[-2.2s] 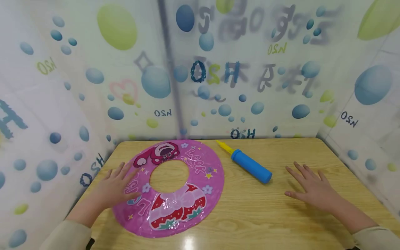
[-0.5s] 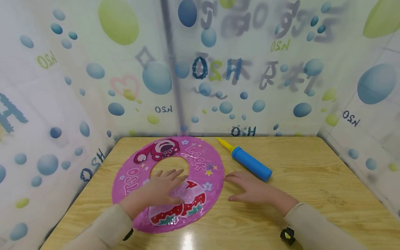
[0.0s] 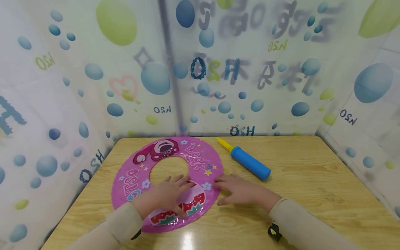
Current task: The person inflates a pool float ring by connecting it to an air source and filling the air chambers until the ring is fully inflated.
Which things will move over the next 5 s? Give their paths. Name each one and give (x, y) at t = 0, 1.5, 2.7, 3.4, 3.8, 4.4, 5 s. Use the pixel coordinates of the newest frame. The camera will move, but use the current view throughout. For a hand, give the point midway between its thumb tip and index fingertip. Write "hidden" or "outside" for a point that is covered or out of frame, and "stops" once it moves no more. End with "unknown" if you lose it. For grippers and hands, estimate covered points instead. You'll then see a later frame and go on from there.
pink inflatable swim ring: (168, 185) (172, 184) (172, 183) (173, 184) (175, 186) (180, 185) (179, 186)
left hand: (188, 200) (180, 208) (200, 181) (202, 189) (200, 195) (200, 200) (208, 189)
right hand: (211, 194) (212, 207) (212, 186) (214, 188) (214, 192) (213, 194) (212, 195)

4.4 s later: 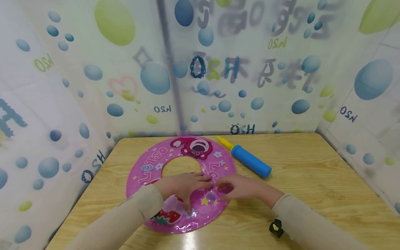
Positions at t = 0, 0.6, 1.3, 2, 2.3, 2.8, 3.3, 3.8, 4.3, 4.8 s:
left hand: (201, 199) (209, 188) (209, 189) unknown
right hand: (214, 193) (213, 194) (208, 197) (208, 197) (207, 198) (209, 198) stops

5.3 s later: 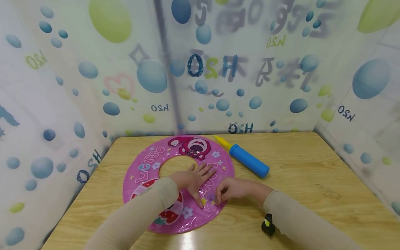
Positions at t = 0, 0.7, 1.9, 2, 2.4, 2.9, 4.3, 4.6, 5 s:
blue hand pump with yellow nozzle: (246, 159) (246, 159) (247, 159) (247, 158) (248, 158) (255, 163) (281, 180) (278, 184) (276, 184)
right hand: (215, 203) (226, 190) (256, 175) (256, 176) (258, 175) (267, 175) (308, 173) (304, 176) (301, 176)

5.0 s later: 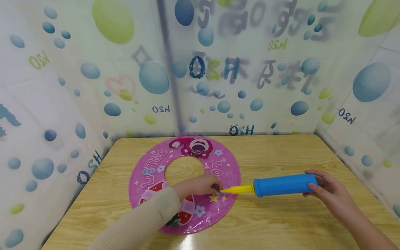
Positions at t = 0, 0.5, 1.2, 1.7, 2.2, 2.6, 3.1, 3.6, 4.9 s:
pink inflatable swim ring: (184, 185) (184, 185) (185, 185) (184, 186) (184, 185) (184, 185) (184, 186) (184, 185) (148, 179)
blue hand pump with yellow nozzle: (279, 186) (274, 175) (265, 166) (256, 165) (249, 165) (252, 169) (262, 171) (261, 171) (228, 179)
left hand: (217, 194) (217, 194) (217, 194) (217, 194) (217, 194) (216, 195) (202, 195) (191, 195) (168, 182)
right hand: (304, 177) (297, 161) (281, 146) (269, 145) (257, 148) (261, 153) (275, 156) (274, 155) (245, 175)

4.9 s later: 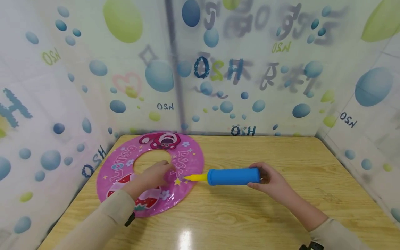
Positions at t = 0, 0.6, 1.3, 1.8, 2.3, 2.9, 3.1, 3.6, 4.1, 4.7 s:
blue hand pump with yellow nozzle: (229, 177) (226, 176) (228, 178) (238, 180) (257, 182) (271, 186) (263, 187) (239, 182) (230, 182) (259, 181)
left hand: (170, 179) (195, 177) (208, 177) (209, 182) stops
right hand: (245, 174) (243, 172) (244, 174) (255, 178) (278, 180) (296, 186) (286, 186) (259, 182) (248, 182) (284, 178)

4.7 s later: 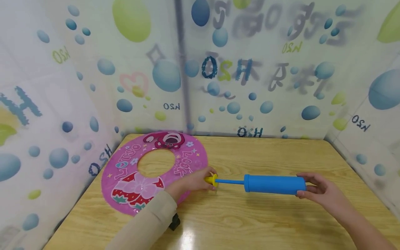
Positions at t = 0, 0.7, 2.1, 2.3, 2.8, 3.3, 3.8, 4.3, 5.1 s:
blue hand pump with yellow nozzle: (267, 184) (276, 183) (245, 183) (257, 184) (286, 186) (267, 188) (244, 186) (250, 189) (289, 198)
right hand: (294, 182) (303, 181) (268, 182) (282, 184) (314, 184) (295, 190) (265, 188) (274, 191) (320, 202)

